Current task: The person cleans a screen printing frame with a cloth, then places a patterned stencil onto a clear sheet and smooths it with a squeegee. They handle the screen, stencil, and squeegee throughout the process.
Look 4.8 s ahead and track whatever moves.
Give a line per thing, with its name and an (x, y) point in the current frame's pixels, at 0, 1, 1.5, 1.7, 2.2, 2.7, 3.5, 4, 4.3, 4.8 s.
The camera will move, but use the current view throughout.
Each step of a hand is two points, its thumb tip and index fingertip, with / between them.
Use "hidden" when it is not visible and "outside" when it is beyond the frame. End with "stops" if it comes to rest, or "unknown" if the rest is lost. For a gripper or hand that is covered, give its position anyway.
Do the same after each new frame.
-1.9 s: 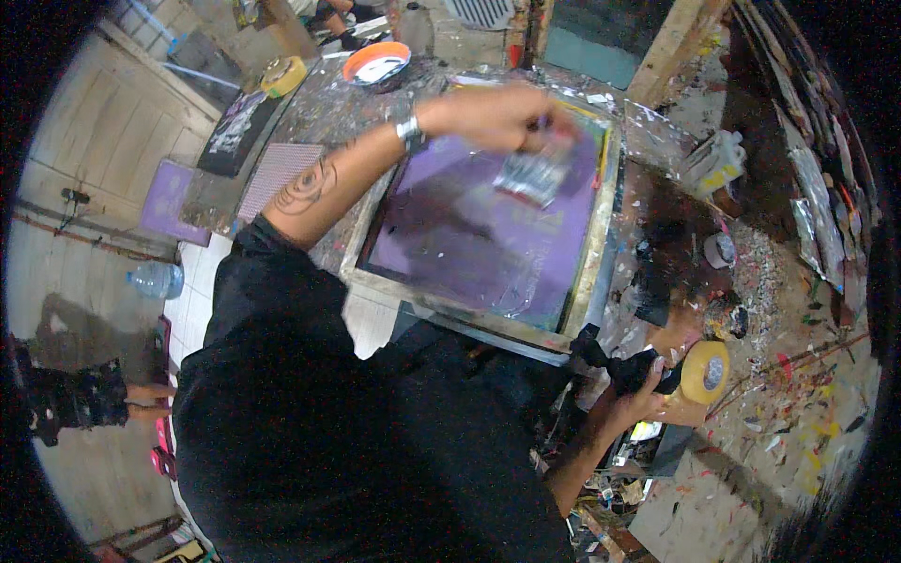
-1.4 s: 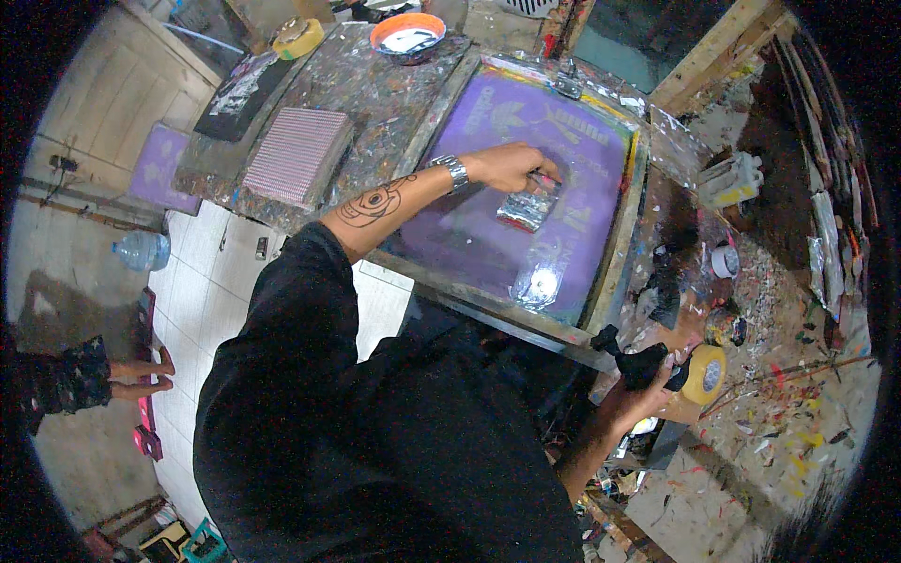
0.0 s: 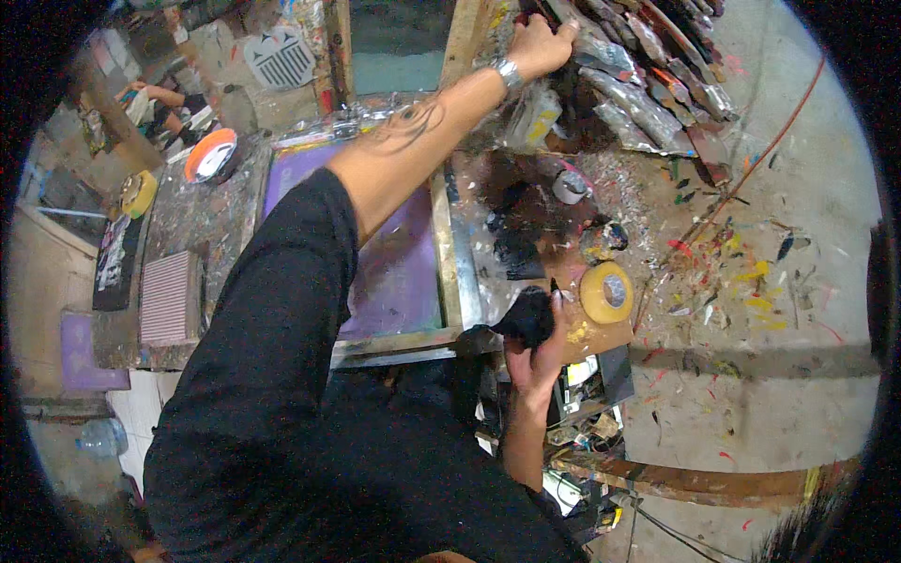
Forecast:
black cloth: (525, 318) (410, 305) (341, 304) (338, 320) (328, 321) (334, 334) hidden hidden hidden hidden
left hand: (575, 30)/(544, 27) (400, 312)/(373, 260) (289, 317)/(258, 301) (280, 318)/(262, 304) (271, 318)/(262, 304) (272, 319)/(263, 309) (276, 328)/(269, 320) (265, 322)/(258, 311) (255, 326)/(249, 316) (263, 325)/(259, 318)
right hand: (558, 296)/(546, 289) (405, 319)/(409, 295) (348, 324)/(342, 313) (336, 320)/(344, 312) (327, 321)/(322, 313) (316, 327)/(321, 323) (243, 172)/(228, 153) (507, 269)/(532, 251) (505, 219)/(526, 211) (521, 255)/(545, 253)

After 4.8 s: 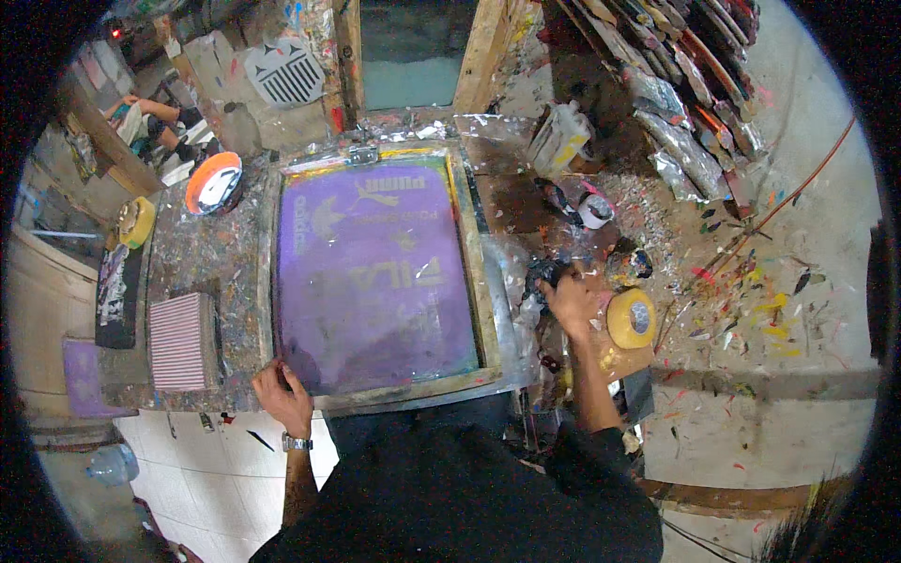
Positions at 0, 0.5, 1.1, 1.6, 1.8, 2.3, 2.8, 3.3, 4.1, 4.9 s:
plastic bag of dark ink: (546, 277) (489, 306) (388, 282) (366, 289) (351, 299) (353, 315) (314, 361) (342, 368) (362, 361) (322, 378)
left hand: (284, 368)/(278, 360) (295, 364)/(289, 356) (293, 362)/(289, 358) (296, 362)/(292, 361) (299, 363)/(294, 361) (298, 360)/(293, 355) (355, 333)/(350, 318) (345, 316)/(350, 313) (237, 267)/(230, 258) (361, 327)/(356, 320)
right hand: (544, 277)/(567, 273) (526, 270)/(506, 261) (380, 259)/(389, 270) (375, 266)/(385, 274) (369, 269)/(384, 278) (381, 284)/(386, 279) (383, 329)/(367, 309) (371, 335)/(372, 308) (394, 323)/(398, 303) (378, 325)/(375, 299)

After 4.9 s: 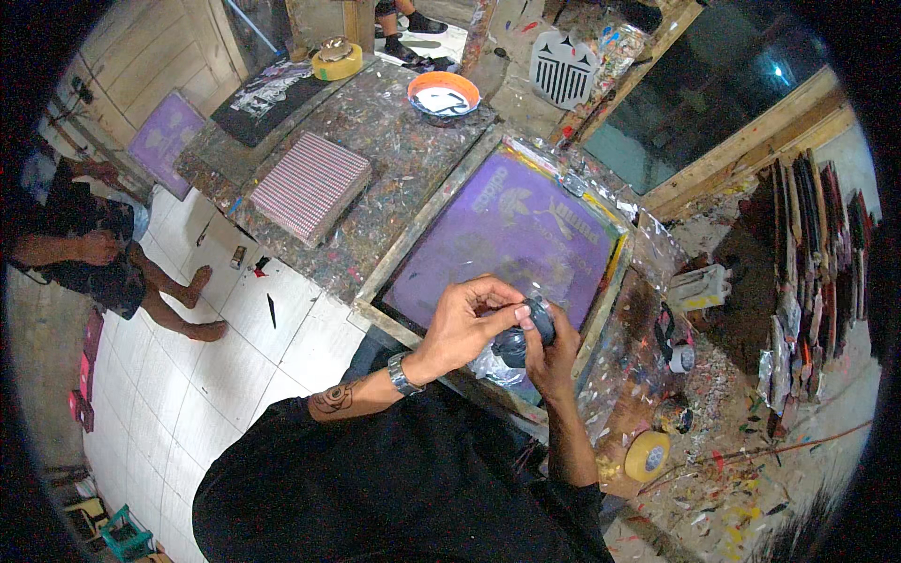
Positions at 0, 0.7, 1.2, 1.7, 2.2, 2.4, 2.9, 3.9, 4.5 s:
plastic bag of dark ink: (521, 332) (510, 332) (504, 323) (545, 316) (534, 303) (528, 305) (549, 311) (542, 312) (557, 329)
left hand: (522, 312)/(521, 304) (513, 303)/(513, 299) (501, 275)/(505, 273) (408, 152)/(400, 155) (437, 205)/(424, 197) (441, 206)/(427, 198) (441, 207)/(428, 199) (438, 206)/(425, 201) (435, 205)/(421, 204)
right hand: (518, 320)/(530, 299) (507, 311)/(520, 299) (505, 309)/(518, 298) (536, 281)/(537, 291) (516, 272)/(524, 285) (516, 273)/(523, 286) (538, 281)/(542, 290) (535, 276)/(542, 294) (544, 307)/(551, 313)

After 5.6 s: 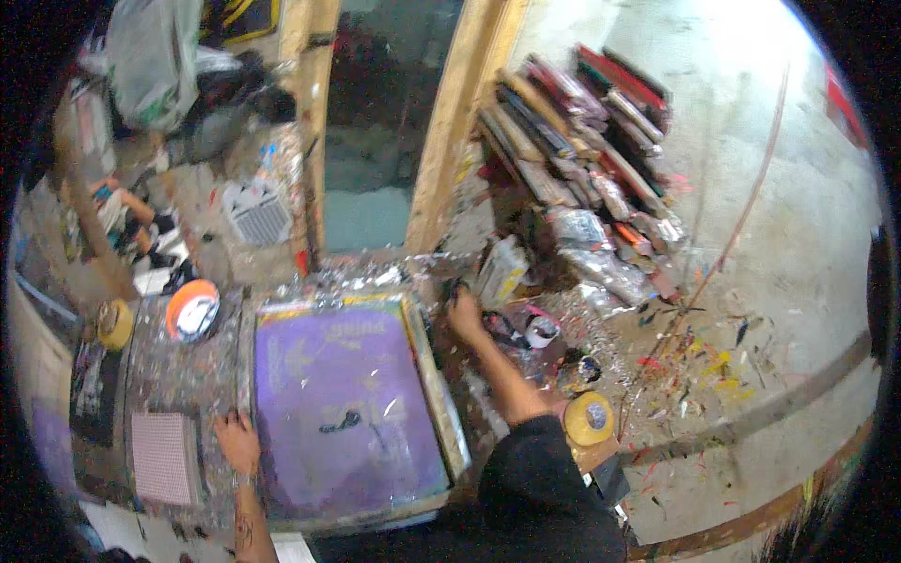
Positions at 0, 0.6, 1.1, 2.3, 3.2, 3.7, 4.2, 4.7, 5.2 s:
small wooden squeegee: hidden (634, 134) (635, 104) (303, 450) (324, 489) (289, 426) (328, 502) (320, 508) (307, 491)
left hand: (231, 419)/(221, 417) (230, 420)/(224, 421) (230, 419)/(221, 417) (329, 532)/(309, 517) stops
right hand: (436, 298)/(441, 290) (619, 127)/(628, 112) (655, 113)/(655, 110) (339, 440)/(347, 413) (376, 485)/(375, 474) (337, 427)/(344, 408) (383, 502)/(377, 489) (369, 495)/(369, 478) (357, 471)/(356, 459)

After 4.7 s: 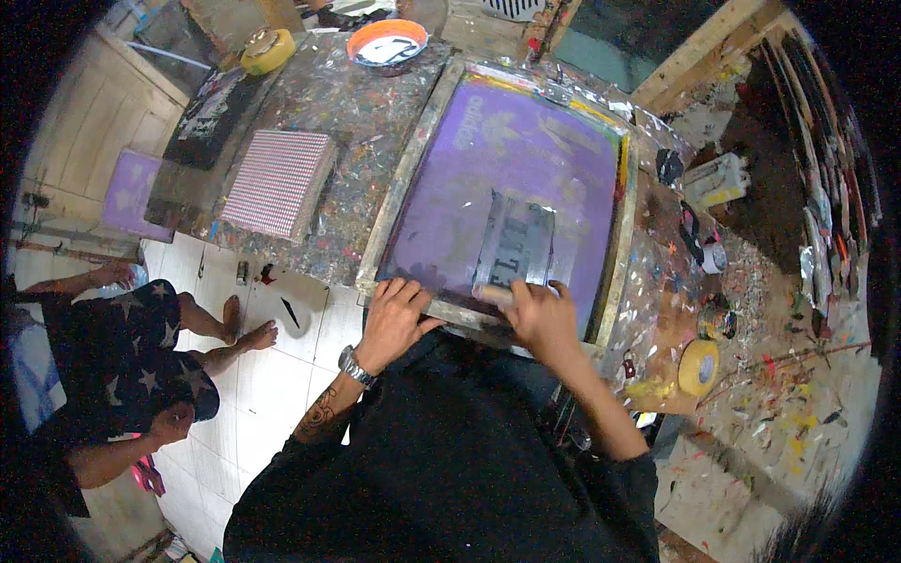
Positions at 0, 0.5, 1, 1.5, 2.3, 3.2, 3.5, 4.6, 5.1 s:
purple screen printing frame: (503, 208) (503, 208) (503, 208) (503, 208) (621, 82) outside outside outside (606, 2)
small wooden squeegee: (500, 296) (497, 267) (501, 271) (518, 274) (730, 324) stops
small white cup: (712, 258) (712, 258) (712, 258) (712, 258) (712, 258) (583, 138) (554, 88) stops
left hand: (440, 325)/(425, 300) (440, 325)/(428, 301) (441, 324)/(428, 300) (427, 316)/(417, 290) outside unknown
right hand: (506, 308)/(520, 291) (510, 278)/(519, 265) (514, 277)/(522, 265) (499, 282)/(503, 268) (705, 321)/(704, 316) (586, 148)/(594, 130) (549, 92)/(549, 76) (614, 263)/(612, 259) (569, 320)/(567, 318)

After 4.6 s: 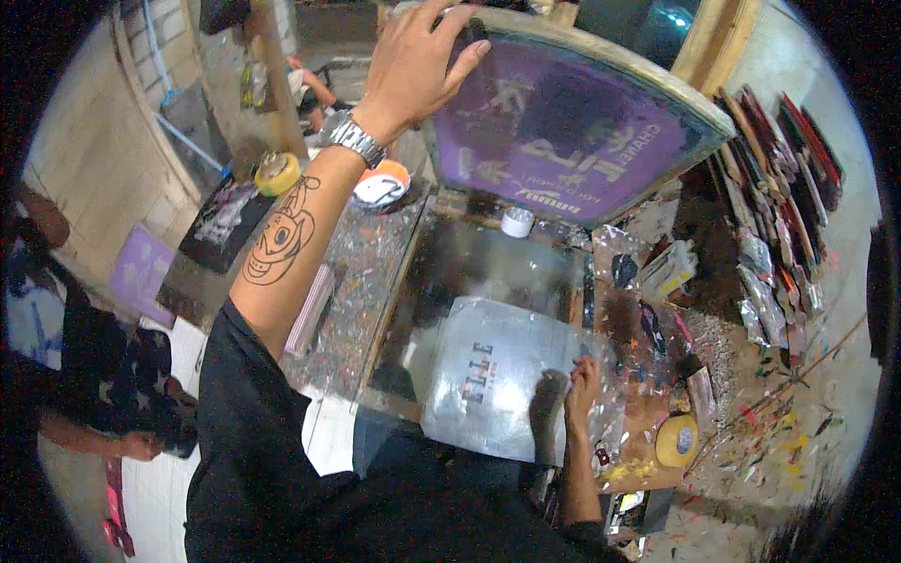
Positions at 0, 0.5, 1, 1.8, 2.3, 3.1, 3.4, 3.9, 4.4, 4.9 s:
purple screen printing frame: (570, 127) (548, 141) stops
red-and-white patterned sheet: (308, 310) (277, 302) (381, 361) (394, 360) (391, 369) stops
left hand: (479, 45)/(459, 12) (299, 350)/(288, 333) (391, 419)/(398, 408) (393, 402)/(391, 387) (419, 556)/outside outside outside outside outside (303, 528)/(300, 523)
right hand: (575, 369)/(574, 366) (538, 423)/(536, 422) (541, 442)/(539, 445) (620, 444)/(629, 440) (631, 472)/(630, 468) (489, 556)/(481, 558) (473, 562)/(465, 561) outside (558, 500)/(551, 499) (516, 406)/(510, 404)

